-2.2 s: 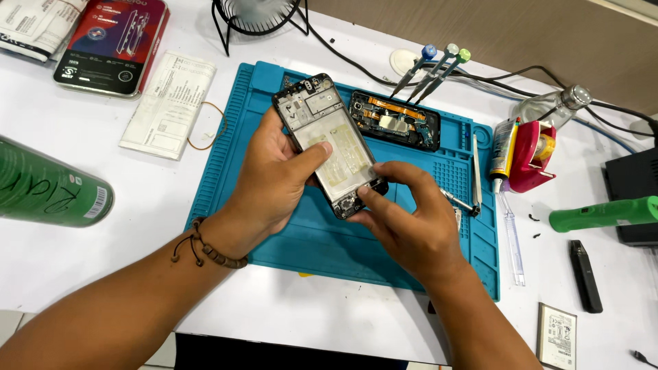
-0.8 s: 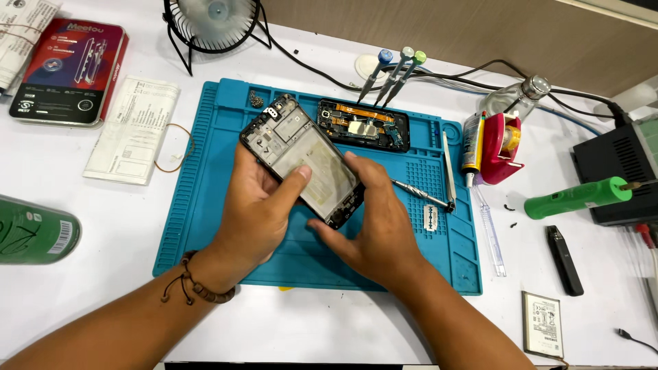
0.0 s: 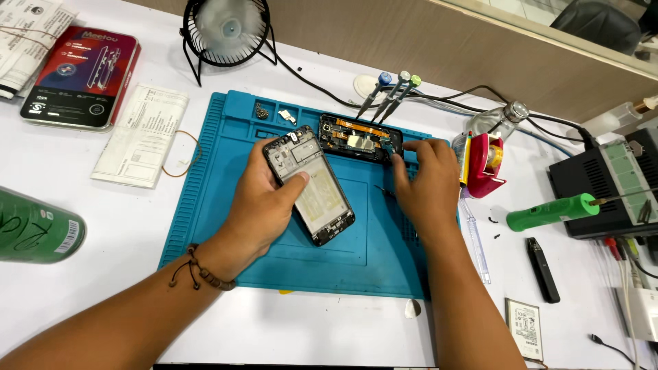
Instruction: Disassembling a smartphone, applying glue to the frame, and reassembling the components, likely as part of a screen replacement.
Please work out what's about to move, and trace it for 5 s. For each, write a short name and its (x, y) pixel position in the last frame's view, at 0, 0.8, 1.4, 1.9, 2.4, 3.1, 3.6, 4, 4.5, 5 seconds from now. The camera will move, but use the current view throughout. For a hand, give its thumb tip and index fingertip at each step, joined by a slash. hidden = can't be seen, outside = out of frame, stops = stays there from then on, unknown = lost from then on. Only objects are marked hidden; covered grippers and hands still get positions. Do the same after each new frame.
phone screen frame: (309, 185) (309, 201) (308, 206) (305, 210) (305, 213) (305, 225) stops
black phone module with silver shield: (361, 143) (356, 141) (356, 139) (362, 141) (356, 191) (348, 187) (349, 190) (357, 162) (359, 136) (361, 138)
left hand: (304, 177)/(288, 144) (305, 187)/(297, 150) (303, 195)/(300, 157) (298, 192)/(288, 159) (291, 193)/(280, 164) (290, 207)/(280, 178) (292, 217)/(270, 194) (293, 218)/(270, 194) (285, 212)/(271, 183) (287, 212)/(272, 185)
right hand: (397, 155)/(405, 148) (375, 149)/(374, 136) (364, 148)/(365, 126) (374, 146)/(373, 132) (374, 190)/(369, 182) (358, 182)/(358, 170) (359, 202)/(360, 174) (364, 176)/(372, 149) (369, 142)/(371, 123) (347, 141)/(343, 137)

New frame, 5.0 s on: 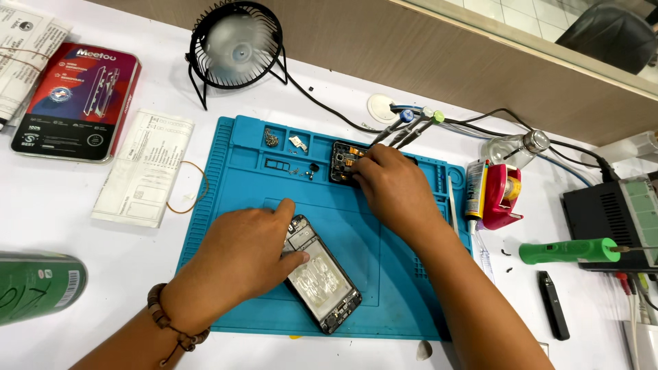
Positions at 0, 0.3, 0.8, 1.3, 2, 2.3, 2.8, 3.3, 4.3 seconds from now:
phone screen frame: (318, 274) (317, 275) (318, 275) (318, 253) (358, 250) (349, 246) (324, 232) (331, 254) (314, 239)
yellow and silver glue tube: (475, 191) (475, 191) (475, 191) (475, 191) (475, 191) (475, 191) (475, 191) (479, 191) (441, 189)
small white glue cap: (472, 227) (472, 227) (472, 227) (472, 227) (472, 227) (472, 227) (472, 227) (462, 237) (429, 273)
tiny orange flex cable: hidden hidden (363, 232) (370, 240) (370, 243) stops
left hand: (298, 255)/(282, 225) (300, 257)/(282, 225) (299, 258)/(288, 222) (309, 242)/(307, 200) (345, 270)/(347, 221) (337, 264)/(346, 219) (325, 239)/(323, 196) (335, 249)/(337, 216) (310, 245)/(308, 221)
right hand: (360, 175)/(357, 171) (357, 174)/(357, 170) (376, 241)/(377, 242) (382, 248)/(379, 244) (406, 247)/(398, 225) (407, 250)/(400, 224) (559, 296)/(562, 285) (472, 223)/(491, 214) (447, 246)/(422, 225)

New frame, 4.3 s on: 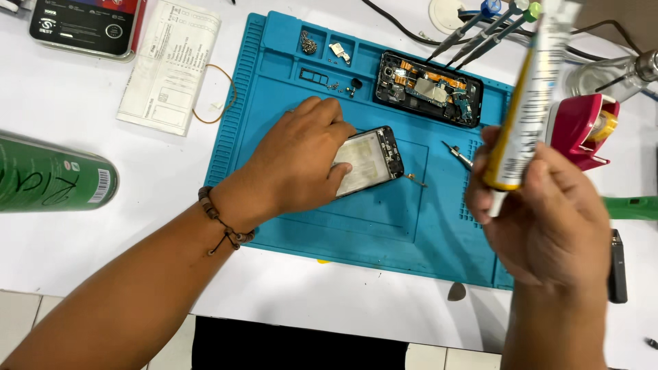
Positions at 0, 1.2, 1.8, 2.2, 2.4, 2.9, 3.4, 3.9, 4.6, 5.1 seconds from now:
phone screen frame: (352, 164) (341, 167) (341, 167) (352, 167) (354, 166) (368, 148) (379, 154) (379, 152) (377, 148) (376, 147)
yellow and silver glue tube: (528, 103) (478, 193) (507, 161) (511, 163) (513, 165) (538, 199) (494, 252) (497, 254) (494, 251) (494, 249)
small white glue cap: (496, 203) (388, 179) (320, 123) hidden hidden hidden (315, 130) (315, 130) hidden hidden
left hand: (347, 169)/(347, 142) (390, 168)/(386, 185) (320, 125)/(317, 122) (349, 182)/(333, 150) (348, 186)/(344, 148) (367, 163)/(356, 136) (389, 166)/(390, 129) (390, 170)/(385, 122) (390, 167)/(383, 117) (390, 166)/(382, 113)
right hand: (529, 172)/(494, 146) (425, 197)/(443, 167) (504, 162)/(483, 142) (504, 164)/(486, 144) (500, 168)/(486, 145) (484, 199)/(515, 171) (428, 246)/(443, 206) (431, 242)/(446, 204) (426, 234)/(439, 204) (427, 230)/(438, 203)

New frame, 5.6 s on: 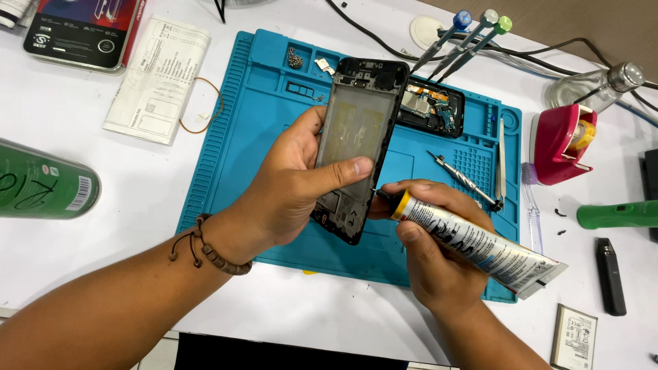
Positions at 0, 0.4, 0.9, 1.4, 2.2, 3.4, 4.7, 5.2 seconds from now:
phone screen frame: (357, 149) (357, 150) (356, 150) (357, 150) (356, 148) (350, 141) (360, 232) (360, 232)
yellow and silver glue tube: (476, 243) (475, 243) (475, 242) (476, 244) (476, 245) (467, 257) (530, 191) (501, 164)
left hand: (365, 162)/(359, 116) (366, 161)/(360, 115) (364, 161)/(361, 115) (365, 161)/(360, 114) (365, 160)/(358, 115) (359, 152)/(350, 112) (353, 218)/(353, 206) (294, 140)/(297, 118)
right hand: (406, 226)/(415, 193) (405, 225)/(413, 194) (406, 222)/(412, 194) (405, 224)/(411, 196) (401, 227)/(407, 201) (386, 236)/(391, 213) (527, 168)/(491, 139) (469, 167)/(460, 146)

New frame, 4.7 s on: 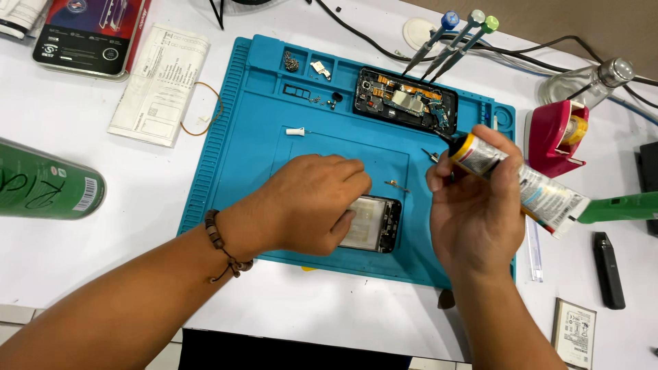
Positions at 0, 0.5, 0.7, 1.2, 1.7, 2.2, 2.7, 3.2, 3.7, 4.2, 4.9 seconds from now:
yellow and silver glue tube: (517, 182) (492, 159) (498, 157) (461, 164) (461, 165) (461, 165) (468, 186) (403, 136) (314, 115) (321, 135) (320, 128)
small white glue cap: (295, 132) (300, 132) (309, 134) (371, 173) (373, 177) (373, 177) (353, 164) (334, 151) hidden hidden hidden
tiny orange flex cable: (396, 185) (396, 185) (396, 185) (396, 185) (396, 185) (396, 185) (396, 185) (396, 185) (394, 182) (404, 167) (397, 169)
left hand: (349, 215)/(349, 202) (291, 140)/(294, 119) (295, 138)/(299, 131) (375, 179)/(376, 173) (376, 183)/(377, 179) (376, 184)/(377, 180) (380, 187)/(371, 203) (364, 159)/(368, 125) (286, 133)/(287, 114) (312, 169)/(318, 124) (282, 222)/(327, 204)
right hand: (513, 160)/(479, 134) (460, 162)/(452, 142) (472, 154)/(447, 148) (442, 168)/(413, 167) (440, 168)/(413, 168) (441, 169)/(412, 168) (405, 198)/(404, 176) (414, 178)/(405, 153) (409, 190)/(406, 185) (413, 182)/(414, 180) (406, 181)/(408, 181)

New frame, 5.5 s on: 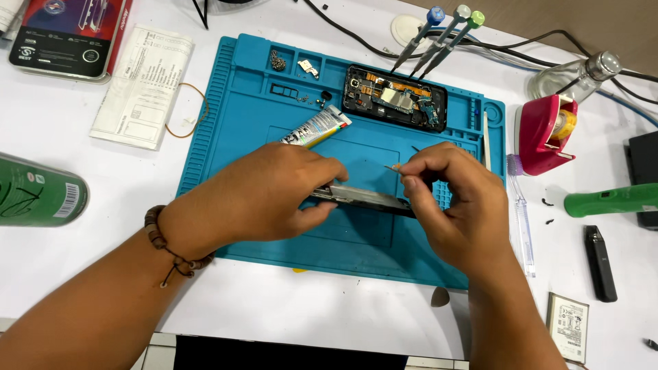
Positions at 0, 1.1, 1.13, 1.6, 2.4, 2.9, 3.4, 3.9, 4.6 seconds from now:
phone screen frame: (355, 198) (358, 195) (358, 195) (362, 195) (363, 193) (357, 190) (362, 191) (363, 190) (364, 183)
tiny orange flex cable: (396, 168) (364, 186) (364, 186) (368, 183) (369, 182) (367, 180) (365, 183) (363, 186) (372, 191)
left hand: (329, 208)/(341, 184) (364, 203)/(372, 176) (364, 204)/(372, 179) (357, 181)/(358, 185) (355, 173)/(355, 182) (354, 175)/(351, 183) (351, 234)/(361, 173) (336, 200)/(343, 183) (346, 212)/(345, 205)
right hand: (411, 173)/(407, 174) (378, 192)/(377, 189) (380, 191)/(378, 188) (382, 190)/(389, 184) (387, 189)/(399, 178) (376, 188)/(382, 186) (379, 189)/(385, 192) (381, 187)/(385, 195) (395, 188)/(392, 198)

